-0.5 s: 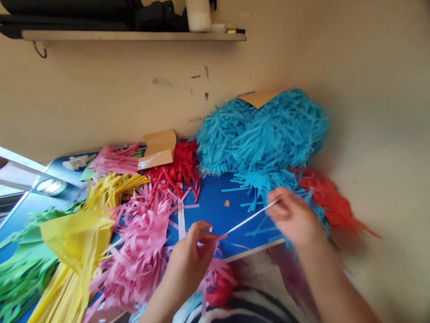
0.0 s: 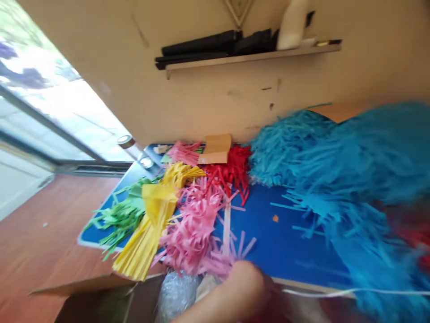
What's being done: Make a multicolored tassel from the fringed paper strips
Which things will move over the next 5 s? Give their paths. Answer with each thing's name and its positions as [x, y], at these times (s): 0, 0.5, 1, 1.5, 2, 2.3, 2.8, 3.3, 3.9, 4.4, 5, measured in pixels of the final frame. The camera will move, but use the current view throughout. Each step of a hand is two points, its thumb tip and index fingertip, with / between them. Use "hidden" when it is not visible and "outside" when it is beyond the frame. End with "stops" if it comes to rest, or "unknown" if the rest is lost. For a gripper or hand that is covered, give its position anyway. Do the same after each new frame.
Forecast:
pink paper tassel: [223, 260] [241, 279] stops
white string: [324, 246] [347, 250] [373, 256] stops
yellow fringed paper sheet: [159, 202] [156, 204] [219, 216] [251, 212] [264, 237] [267, 240] [267, 250] [265, 239] [262, 241] [265, 233] [279, 217]
left hand: [281, 300]/[277, 295] [146, 186]/[140, 192] [213, 211]/[208, 213] [261, 228]/[257, 221] [262, 224]/[263, 227] [264, 229]/[264, 228] [267, 232]/[264, 237] [265, 225]/[253, 226] [268, 231]/[256, 232] [255, 224]/[254, 224] [278, 238]/[283, 228]

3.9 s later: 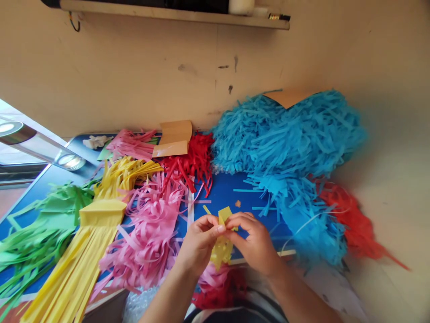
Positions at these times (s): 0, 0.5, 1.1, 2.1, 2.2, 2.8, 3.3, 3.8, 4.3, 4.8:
yellow fringed paper sheet: [223, 235] [227, 226] [240, 208] [215, 203] [211, 208] [220, 202] [226, 204] [228, 210] stops
left hand: [226, 226]/[216, 228] [214, 221]/[214, 221] [238, 228]/[242, 218] unknown
right hand: [224, 227]/[227, 230] [238, 213]/[231, 203] [255, 208]/[249, 202] [246, 212]/[236, 210] [242, 211]/[229, 208] [226, 234]/[214, 227] [223, 199]/[227, 183] [245, 234]/[234, 223] [235, 207]/[236, 210] [239, 208]/[239, 212]

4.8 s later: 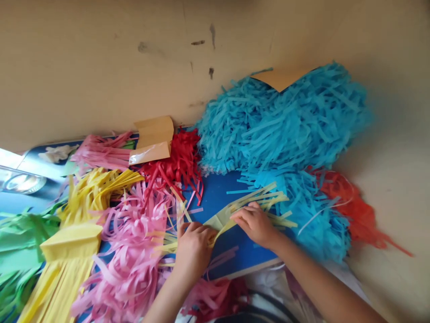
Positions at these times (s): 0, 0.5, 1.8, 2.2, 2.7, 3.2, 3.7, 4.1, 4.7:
left hand: [212, 237]/[216, 235] [212, 229]/[213, 238] [213, 229]/[217, 222] [220, 240]/[222, 232] [216, 232]/[222, 231] [209, 228]/[208, 233] [207, 223]/[202, 235] [208, 225]/[210, 224] [209, 223]/[211, 225]
right hand: [234, 217]/[234, 220] [226, 216]/[231, 218] [227, 214]/[231, 214] [237, 225]/[231, 226] [233, 228]/[226, 220] [231, 215]/[235, 217] [232, 215]/[237, 218] [231, 215]/[231, 213] [223, 220]/[225, 217]

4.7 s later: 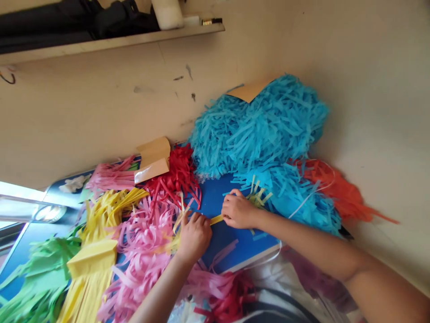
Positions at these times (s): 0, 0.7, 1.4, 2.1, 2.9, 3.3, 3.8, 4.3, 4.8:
yellow fringed paper sheet: [216, 220] [217, 220] [218, 220] [215, 219] [216, 221] [216, 221] [220, 218] [213, 218] [219, 256]
left hand: [209, 223]/[211, 225] [205, 225]/[205, 231] [206, 225]/[211, 224] [211, 223]/[213, 227] [207, 227]/[211, 225] [204, 223]/[204, 224] [212, 225]/[215, 224] [210, 221]/[212, 226] [205, 236]/[209, 237]
right hand: [221, 219]/[224, 217] [229, 216]/[233, 216] [229, 214]/[228, 216] [219, 218]/[221, 221] [224, 215]/[226, 218] [228, 214]/[232, 215] [226, 214]/[226, 212] [216, 218]/[219, 221] [205, 239]/[215, 239]

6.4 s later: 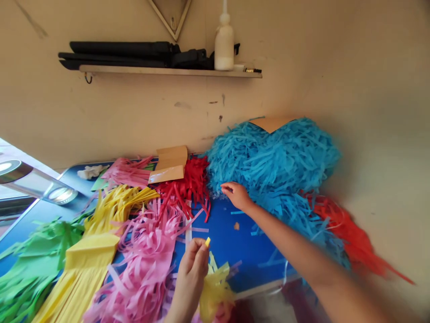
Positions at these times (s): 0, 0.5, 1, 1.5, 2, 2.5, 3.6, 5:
yellow fringed paper sheet: [214, 283] [227, 283] [231, 286] [231, 285] [232, 288] [236, 280] [234, 276] [238, 271]
small clear rubber band: [221, 188] [229, 242] [229, 247] [233, 254] [235, 256] [235, 252] [234, 254] [241, 254]
left hand: [206, 243]/[207, 252] [222, 247]/[224, 253] [224, 249]/[224, 257] [228, 252]/[229, 257] [228, 252]/[231, 262] [233, 250]/[236, 251] [231, 256]/[235, 260] [235, 258]/[241, 261]
right hand: [223, 191]/[218, 190] [230, 241]/[229, 240] [232, 244]/[229, 245] [237, 248]/[239, 249] [238, 249]/[238, 253] [238, 244]/[239, 245] [237, 251]/[236, 254] [246, 253]/[244, 259]

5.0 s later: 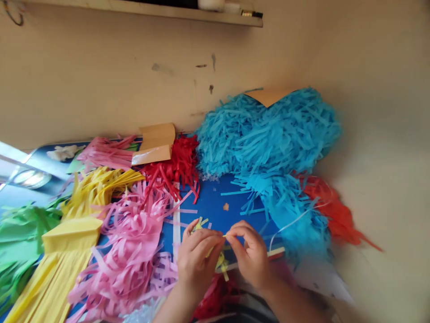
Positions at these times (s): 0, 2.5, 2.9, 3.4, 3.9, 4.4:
white string: [293, 221] [257, 216] [234, 222] [206, 234] [206, 230] [220, 259]
yellow fringed paper sheet: [220, 253] [250, 264] [214, 280] [207, 273] [208, 283] [205, 284]
left hand: [218, 240]/[223, 243] [255, 247]/[253, 253] [215, 248]/[215, 251] [196, 242]/[193, 244] [205, 248]/[193, 237] [207, 247]/[204, 245]
right hand: [229, 235]/[227, 240] [268, 223]/[266, 225] [238, 209]/[237, 217] [214, 233]/[212, 240] [206, 248]/[204, 232] [221, 234]/[217, 234]

